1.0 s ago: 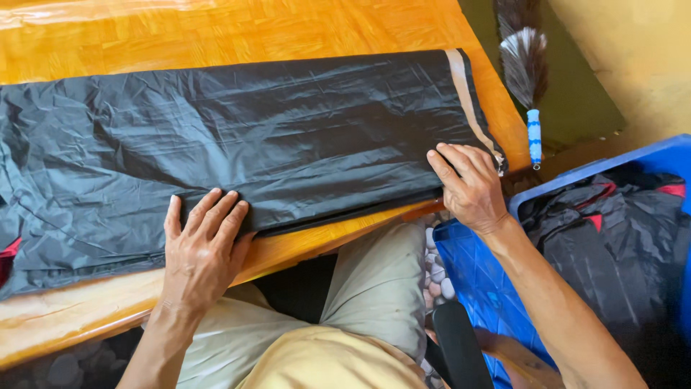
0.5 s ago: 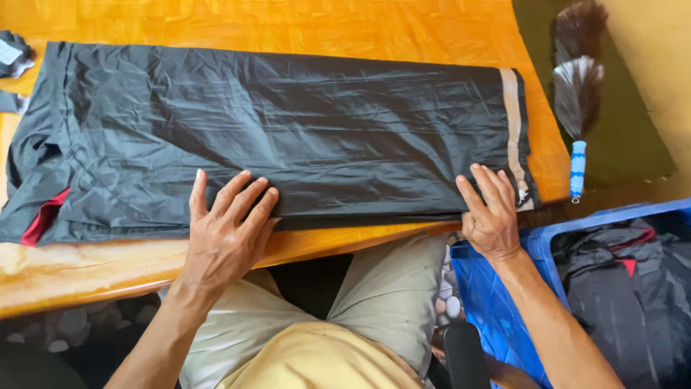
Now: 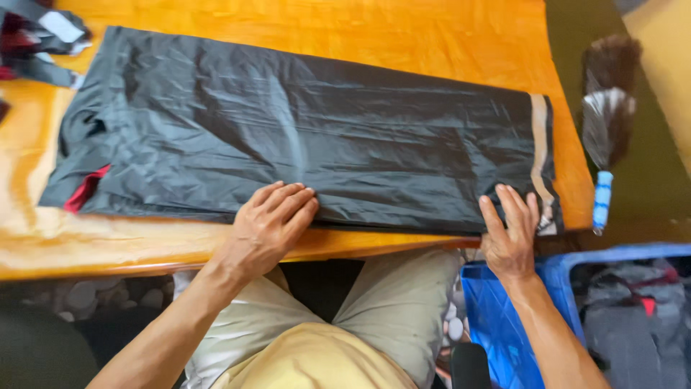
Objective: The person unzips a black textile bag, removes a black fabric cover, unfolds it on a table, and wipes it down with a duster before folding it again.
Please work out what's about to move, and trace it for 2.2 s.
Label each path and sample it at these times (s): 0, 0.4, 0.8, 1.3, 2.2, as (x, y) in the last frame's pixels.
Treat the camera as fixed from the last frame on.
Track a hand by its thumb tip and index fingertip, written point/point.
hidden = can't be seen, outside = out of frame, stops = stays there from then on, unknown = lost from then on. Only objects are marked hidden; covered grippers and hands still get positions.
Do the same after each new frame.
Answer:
black fabric cover with beige stripe: (302, 140) (310, 148) (300, 146) (293, 146) (283, 147)
left hand: (307, 219)/(319, 211) (228, 188)/(235, 179) (215, 226)/(223, 204) (217, 237)/(225, 218) (370, 226)/(364, 162)
right hand: (500, 226)/(483, 205) (505, 226)/(481, 206) (506, 229)/(482, 206) (497, 234)/(480, 206) (486, 248)/(500, 207)

